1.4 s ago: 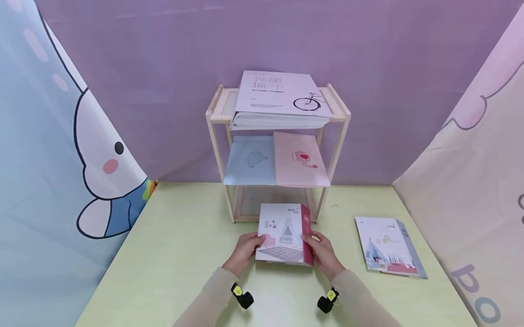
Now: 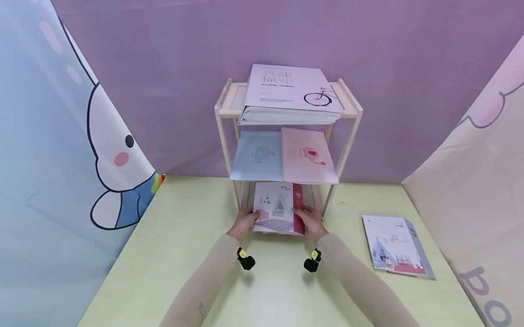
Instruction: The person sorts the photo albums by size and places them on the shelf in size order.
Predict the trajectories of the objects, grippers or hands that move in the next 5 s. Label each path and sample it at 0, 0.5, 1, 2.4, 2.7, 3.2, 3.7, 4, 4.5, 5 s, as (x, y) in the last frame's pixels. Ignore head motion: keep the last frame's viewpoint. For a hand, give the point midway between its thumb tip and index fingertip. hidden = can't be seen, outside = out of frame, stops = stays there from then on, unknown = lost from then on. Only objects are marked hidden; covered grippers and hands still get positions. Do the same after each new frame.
white album with red spine: (278, 207) (279, 201) (276, 196) (271, 194) (269, 194) stops
left hand: (259, 212) (261, 204) (261, 197) (249, 195) (247, 196) (245, 196) (248, 196) (252, 198) (255, 203) (255, 204)
right hand: (295, 208) (293, 202) (289, 197) (281, 194) (280, 194) (278, 193) (277, 193) (277, 192) (277, 196) (277, 199)

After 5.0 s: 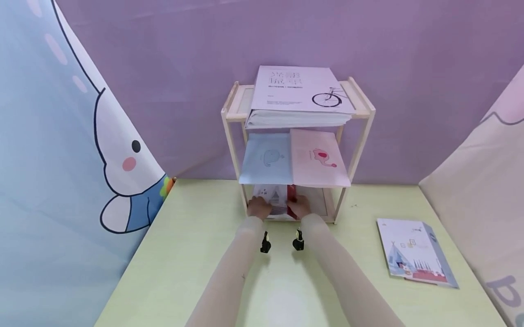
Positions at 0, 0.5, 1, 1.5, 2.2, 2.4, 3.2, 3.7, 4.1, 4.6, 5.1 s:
left hand: (264, 207) (265, 208) (267, 212) (273, 219) (278, 220) (281, 221) (297, 232) (311, 237) (321, 238) (324, 243) (329, 246)
right hand: (287, 202) (287, 201) (291, 209) (296, 221) (318, 231) (326, 231) (350, 236) (372, 238) (383, 241) (400, 240) (426, 244)

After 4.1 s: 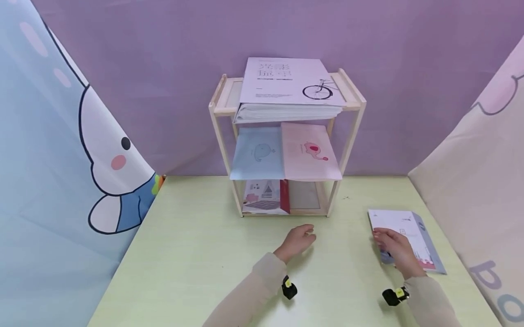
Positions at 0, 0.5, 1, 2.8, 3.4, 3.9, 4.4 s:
left hand: (314, 231) (317, 236) (322, 238) (352, 244) (366, 252) (374, 254) (378, 253)
right hand: (374, 232) (390, 230) (415, 233) (433, 254) (430, 257) (428, 257) (424, 261)

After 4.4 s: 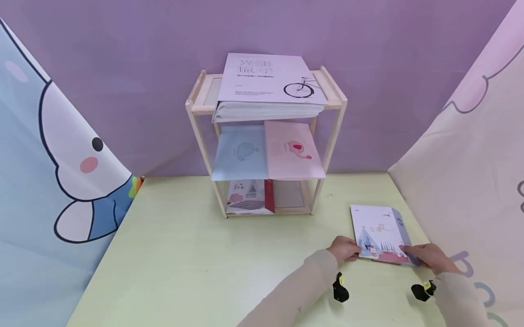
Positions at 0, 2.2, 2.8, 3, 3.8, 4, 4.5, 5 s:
white album with blue spine: (383, 234) (354, 237) (341, 243) (339, 246) (322, 247) (317, 246) (306, 244) (298, 237)
left hand: (361, 249) (329, 251) (315, 261) (312, 262) (294, 266) (290, 266) (279, 264) (271, 259)

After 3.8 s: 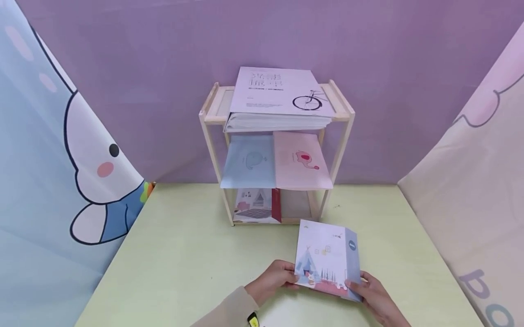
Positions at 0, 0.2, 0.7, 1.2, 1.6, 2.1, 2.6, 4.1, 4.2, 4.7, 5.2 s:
white album with blue spine: (328, 259) (323, 258) (312, 255) (304, 248) (299, 241) (297, 239) (293, 236) (289, 212) (289, 211) (289, 206) (290, 202)
left hand: (300, 277) (295, 277) (284, 275) (276, 269) (272, 261) (269, 258) (265, 256) (264, 230) (264, 228) (264, 221) (266, 215)
right hand: (347, 278) (342, 277) (330, 273) (322, 264) (318, 256) (315, 254) (311, 252) (308, 225) (307, 224) (308, 218) (307, 213)

